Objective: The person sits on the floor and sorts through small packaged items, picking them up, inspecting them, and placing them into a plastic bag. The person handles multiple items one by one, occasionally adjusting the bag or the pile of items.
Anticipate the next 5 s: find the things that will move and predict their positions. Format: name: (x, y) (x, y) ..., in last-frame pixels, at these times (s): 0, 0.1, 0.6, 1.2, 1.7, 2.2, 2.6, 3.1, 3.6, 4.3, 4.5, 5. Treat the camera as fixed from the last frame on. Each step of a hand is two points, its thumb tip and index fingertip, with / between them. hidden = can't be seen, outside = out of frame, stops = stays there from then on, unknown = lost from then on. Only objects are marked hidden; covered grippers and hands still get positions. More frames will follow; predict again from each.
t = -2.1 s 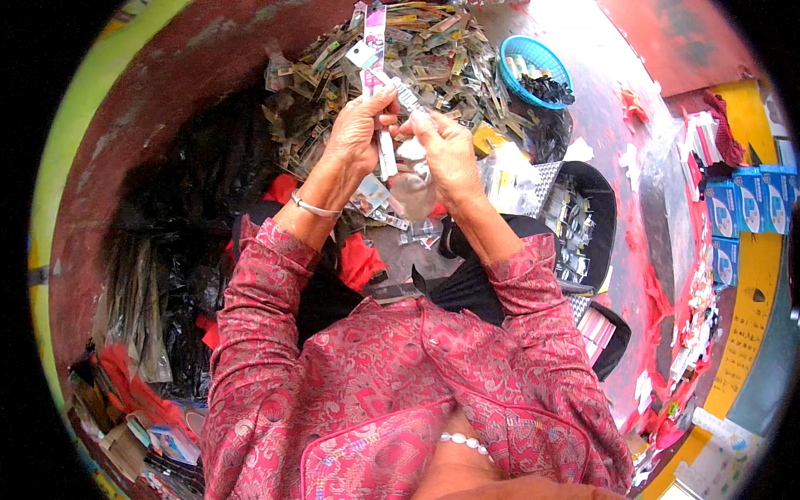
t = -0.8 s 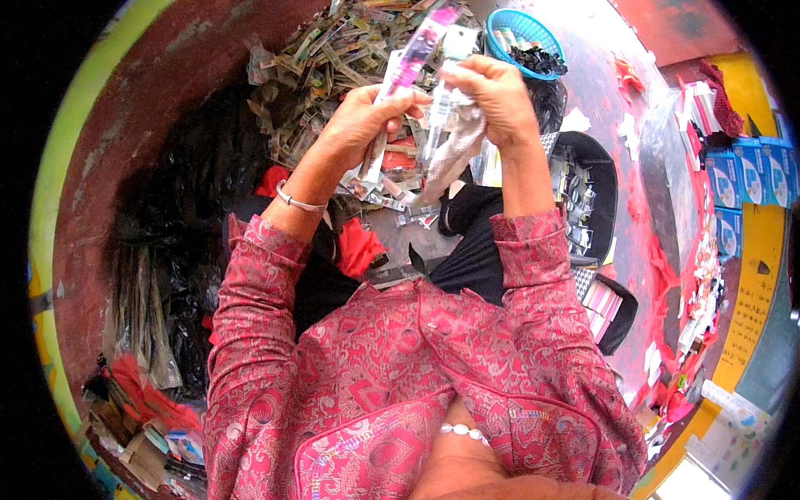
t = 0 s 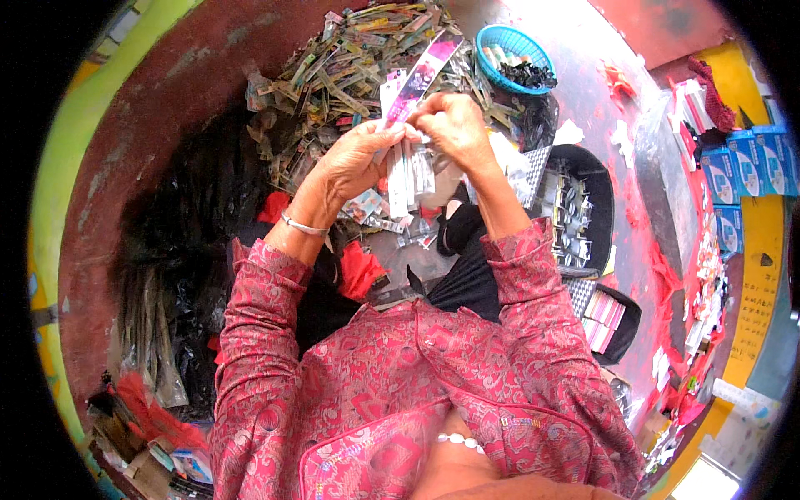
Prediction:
bundle of long narrow packets: (400, 156) (400, 156) (390, 167) (391, 155) (382, 164) (377, 149) (386, 134) (391, 153) (381, 148) (368, 138) (352, 141) (387, 151)
purple and white long packet: (416, 85) (415, 90) (425, 110) (420, 135) (403, 147) (412, 123) (422, 129) (429, 137) (412, 136) (373, 112) (361, 116) (405, 177)
white wiping cloth: (438, 156) (434, 158) (466, 156) (458, 150) (417, 125) (482, 125) (437, 155) (477, 135) (446, 158) (400, 179) (416, 210) (401, 125)
left hand: (400, 126)/(413, 135) (403, 129)/(414, 131) (415, 143)/(423, 152) (414, 135)/(420, 136) (412, 132)/(416, 134) (402, 135)/(406, 134) (414, 148)/(416, 148) (419, 150)/(417, 160) (408, 130)/(412, 141) (367, 96)/(381, 100) (357, 95)/(372, 102) (420, 142)/(428, 144)
right hand: (415, 119)/(417, 119) (415, 121)/(409, 123) (446, 84)/(446, 88) (440, 92)/(441, 98) (408, 113)/(410, 99) (498, 65)/(483, 74) (441, 84)/(445, 85) (478, 66)/(482, 78) (450, 82)/(442, 89) (394, 129)/(401, 114) (408, 140)/(410, 119) (404, 122)/(393, 104)

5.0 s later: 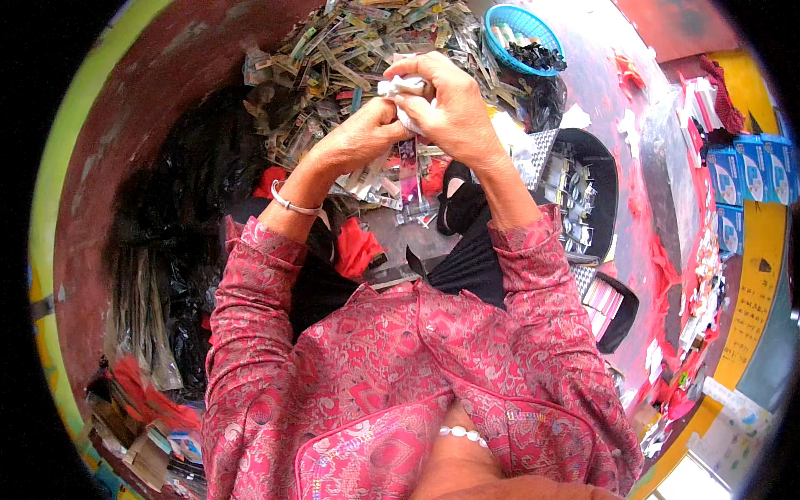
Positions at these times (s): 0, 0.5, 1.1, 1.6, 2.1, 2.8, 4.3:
bundle of long narrow packets: (390, 125) (377, 134) (354, 112) (373, 101) (384, 87) (386, 115) (328, 104)
purple and white long packet: (408, 152) (402, 122) (365, 91) (397, 76) (395, 87) (398, 99) hidden
white wiping cloth: (406, 97) (464, 119) (430, 179) (423, 154) (441, 173) (438, 175) (464, 125)
left hand: (426, 117)/(433, 120) (404, 90)/(419, 113) (354, 54)/(391, 61) (368, 56)/(399, 65) (401, 86)/(408, 67) (394, 71)/(412, 83) (355, 78)/(369, 69)
right hand: (409, 94)/(398, 75) (486, 48)/(480, 40) (413, 126)/(413, 117) (395, 106)/(393, 125) (396, 131)/(407, 144) (402, 122)/(400, 131) (479, 29)/(470, 47)

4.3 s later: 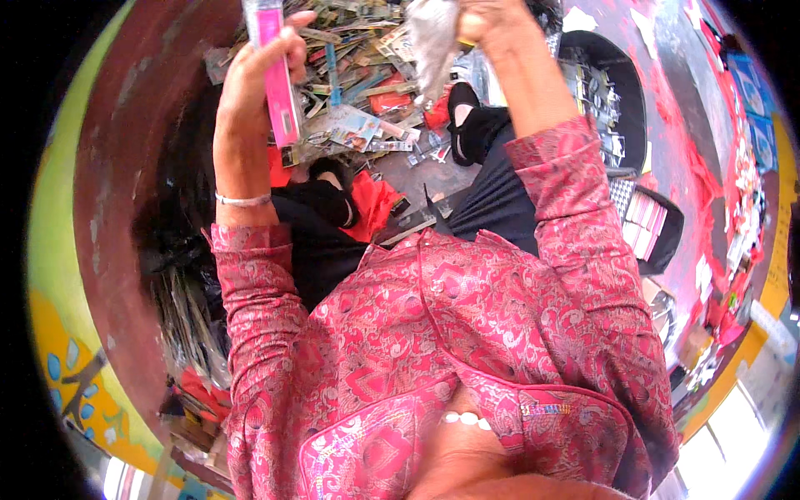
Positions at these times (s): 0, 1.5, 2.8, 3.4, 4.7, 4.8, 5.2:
bundle of long narrow packets: (275, 72) (291, 58) outside outside (520, 64) (523, 70) (545, 88)
white wiping cloth: (431, 44) (329, 9) hidden (339, 81) (330, 85) (338, 80) (332, 84)
clear plastic bag of packets: (495, 77) (495, 77) (495, 77) (495, 77) (495, 77) (495, 77) (511, 78)
left hand: (290, 37)/(309, 22) (287, 30)/(309, 20) (353, 43)/(327, 26) (273, 12)/(332, 14) (281, 44)/(293, 45) (292, 39)/(302, 41) (291, 41)/(301, 45)
right hand: outside (299, 54)/(297, 36) (311, 9)/(334, 30) outside (508, 59)/(517, 57) (515, 67)/(523, 65) (534, 86)/(544, 97)

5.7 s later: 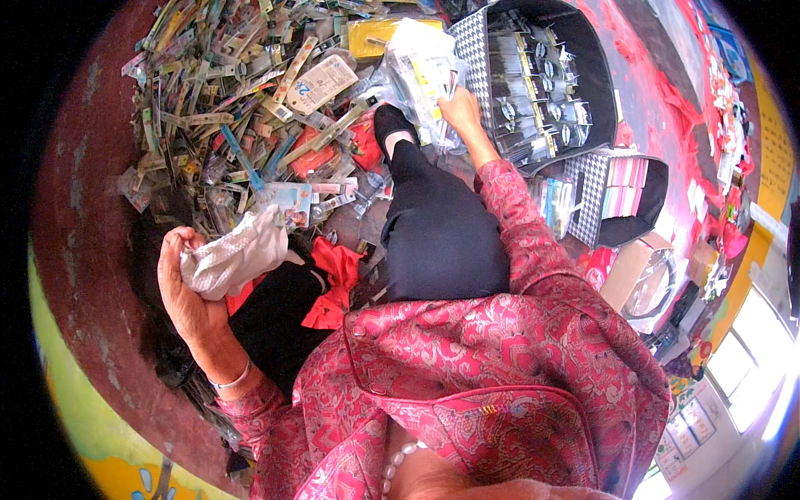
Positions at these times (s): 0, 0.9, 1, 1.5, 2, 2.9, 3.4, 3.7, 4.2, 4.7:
white wiping cloth: (238, 255) (242, 259) (241, 260) (242, 261) (240, 264) (238, 276) (227, 285) (206, 285) (184, 299) (196, 274)
clear plastic bag of packets: (422, 77) (422, 79) (422, 79) (422, 82) (428, 85) (419, 84) (419, 79) (400, 29) (353, 56) (380, 112)
left hand: (171, 239)/(184, 235) (184, 238)/(197, 234) (182, 238)/(195, 234) (188, 238)/(202, 239) (187, 234)/(200, 229) (187, 244)/(200, 236) (177, 250)/(189, 238) (152, 246)/(163, 233) (119, 288)/(134, 253) (163, 295)/(152, 253)
right hand: (442, 100)/(450, 94) (444, 114)/(449, 89) (447, 114)/(453, 100) (437, 84)/(440, 78) (451, 106)/(461, 95) (449, 93)/(442, 78) (464, 54)/(460, 49) outside outside/(398, 6) (398, 73)/(420, 80)

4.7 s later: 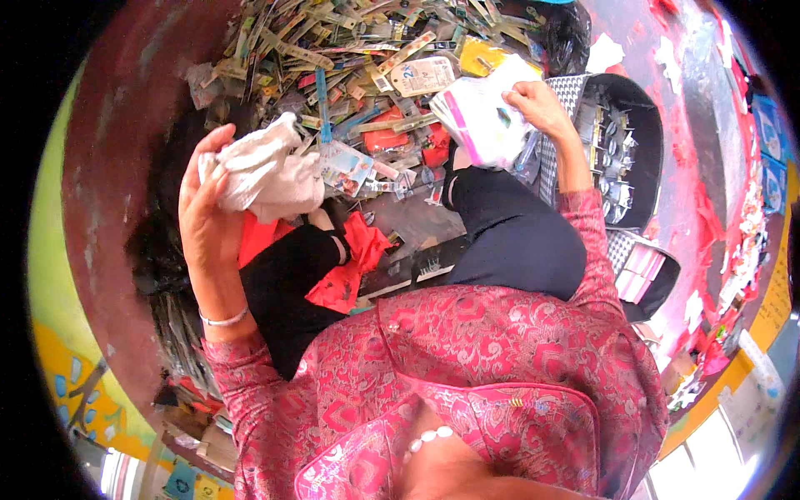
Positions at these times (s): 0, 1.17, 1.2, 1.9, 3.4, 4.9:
white wiping cloth: (268, 170) (392, 51) (394, 55) (388, 70) stops
clear plastic bag of packets: (482, 120) (495, 111) (495, 112) (503, 115) (491, 103) (487, 106)
left hand: (222, 170)/(226, 128) (362, 20)/(370, 15) (363, 24)/(370, 19) (483, 109)/(501, 88) (443, 89)/(449, 89) (485, 112)/(494, 108)
right hand: (505, 96)/(518, 110) (510, 122)/(508, 128) (509, 122)/(508, 128) (498, 109)/(501, 116) (527, 115)/(547, 96) (502, 97)/(498, 103)

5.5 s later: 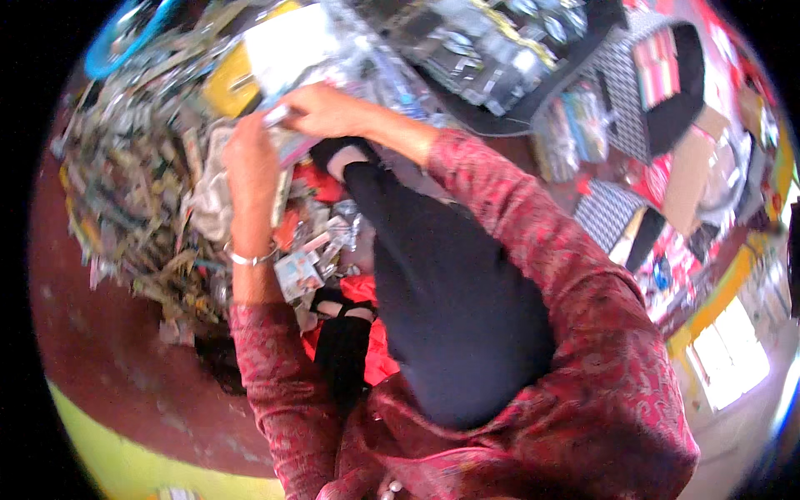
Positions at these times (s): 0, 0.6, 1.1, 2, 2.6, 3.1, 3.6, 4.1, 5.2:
clear plastic bag of packets: (285, 131) (296, 120) (308, 119) (300, 132) (297, 129) (296, 128) (303, 129) (297, 132) (293, 125)
left hand: (262, 129)/(265, 108) (260, 135)/(267, 114) (306, 129)/(303, 115) (269, 112)/(283, 113) (280, 110)/(277, 120) (278, 112)/(282, 107) (288, 115)/(294, 120) (269, 135)/(273, 114) (271, 139)/(261, 137)
right hand: (284, 129)/(283, 117) (290, 69)/(284, 78) (289, 97)/(293, 100) (297, 121)/(288, 117) (304, 114)/(296, 101) (305, 107)/(307, 101) (304, 117)/(298, 101) (303, 110)/(289, 109) (309, 123)/(301, 129)

